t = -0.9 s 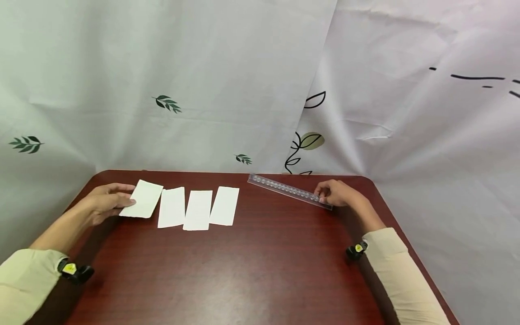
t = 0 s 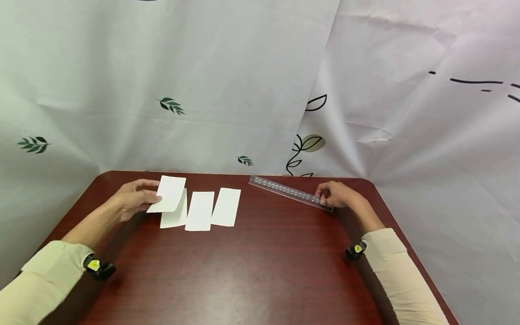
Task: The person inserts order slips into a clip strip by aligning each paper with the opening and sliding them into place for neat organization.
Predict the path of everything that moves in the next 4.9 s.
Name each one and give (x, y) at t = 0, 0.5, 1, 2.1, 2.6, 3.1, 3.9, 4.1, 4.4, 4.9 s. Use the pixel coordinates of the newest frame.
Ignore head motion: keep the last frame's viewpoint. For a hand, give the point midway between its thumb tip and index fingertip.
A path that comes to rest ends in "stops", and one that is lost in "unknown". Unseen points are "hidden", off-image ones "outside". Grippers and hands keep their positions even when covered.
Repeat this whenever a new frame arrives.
white paper order slip: (167, 194) (178, 194) (190, 193) (211, 194) (217, 193) (225, 192) (234, 190) (237, 190) (241, 193) (244, 191)
left hand: (151, 192) (163, 191) (176, 190) (198, 192) (206, 192) (213, 192) (223, 189) (226, 189) (230, 191) (233, 189)

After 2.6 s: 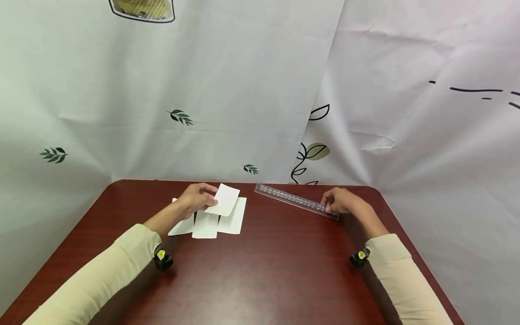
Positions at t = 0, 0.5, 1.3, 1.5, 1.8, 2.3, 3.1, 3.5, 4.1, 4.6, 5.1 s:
white paper order slip: (223, 200) (231, 199) (240, 197) (243, 197) (247, 200) (250, 198) (255, 197) (259, 199) (259, 203) stops
left hand: (213, 199) (220, 199) (230, 196) (233, 196) (236, 198) (239, 196) (246, 195) (248, 197) (249, 196) (247, 196) (254, 198)

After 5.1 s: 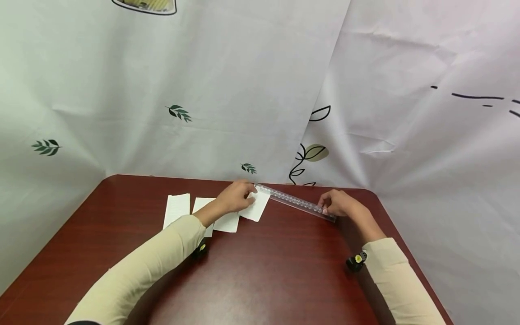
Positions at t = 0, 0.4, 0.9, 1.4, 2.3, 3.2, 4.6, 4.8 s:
white paper order slip: (256, 204) (258, 204) (258, 205) (258, 205) (261, 207) (269, 209) (279, 214) (279, 215)
left hand: (251, 197) (257, 203) (258, 203) (257, 202) (262, 205) (269, 208) (281, 212) (282, 213)

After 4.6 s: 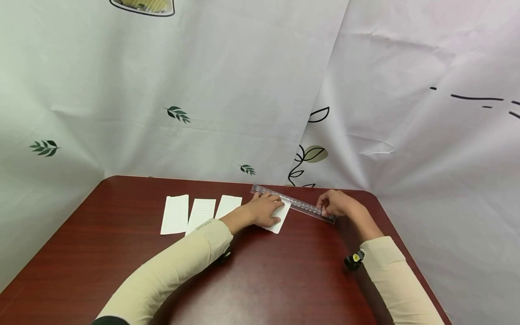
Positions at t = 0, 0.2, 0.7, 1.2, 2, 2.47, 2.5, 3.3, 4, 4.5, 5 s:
white paper order slip: (278, 216) (278, 216) (281, 217) (288, 220) (292, 222) (294, 223) (294, 223) (294, 223) (299, 225) (303, 226) (309, 228)
left hand: (279, 214) (281, 214) (284, 215) (290, 218) (295, 221) (297, 221) (297, 221) (297, 221) (302, 223) (305, 224) (311, 227)

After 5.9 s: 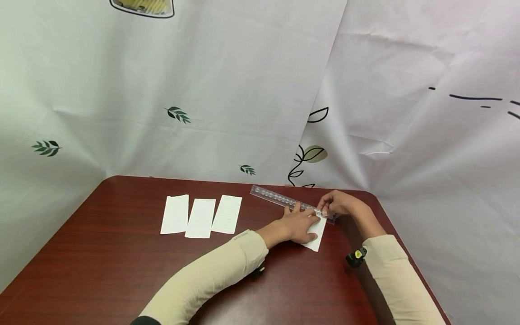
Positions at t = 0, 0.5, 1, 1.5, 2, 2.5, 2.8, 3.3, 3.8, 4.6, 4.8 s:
left hand: (318, 230) (320, 231) (320, 230) (320, 230) (320, 230) (321, 230) (322, 230) (324, 232) (323, 233) (307, 226) (301, 224)

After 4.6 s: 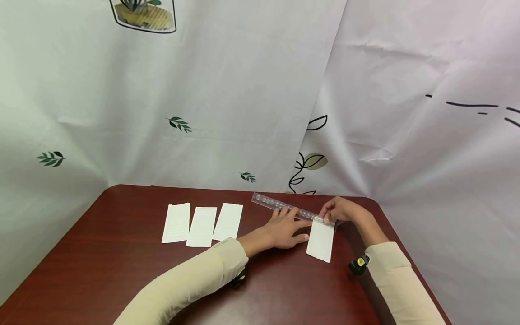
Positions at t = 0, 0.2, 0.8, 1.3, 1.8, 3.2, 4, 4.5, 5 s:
left hand: (308, 233) (303, 231) (283, 223) (273, 221) (264, 218) (223, 213) (192, 209) (177, 212) (172, 215)

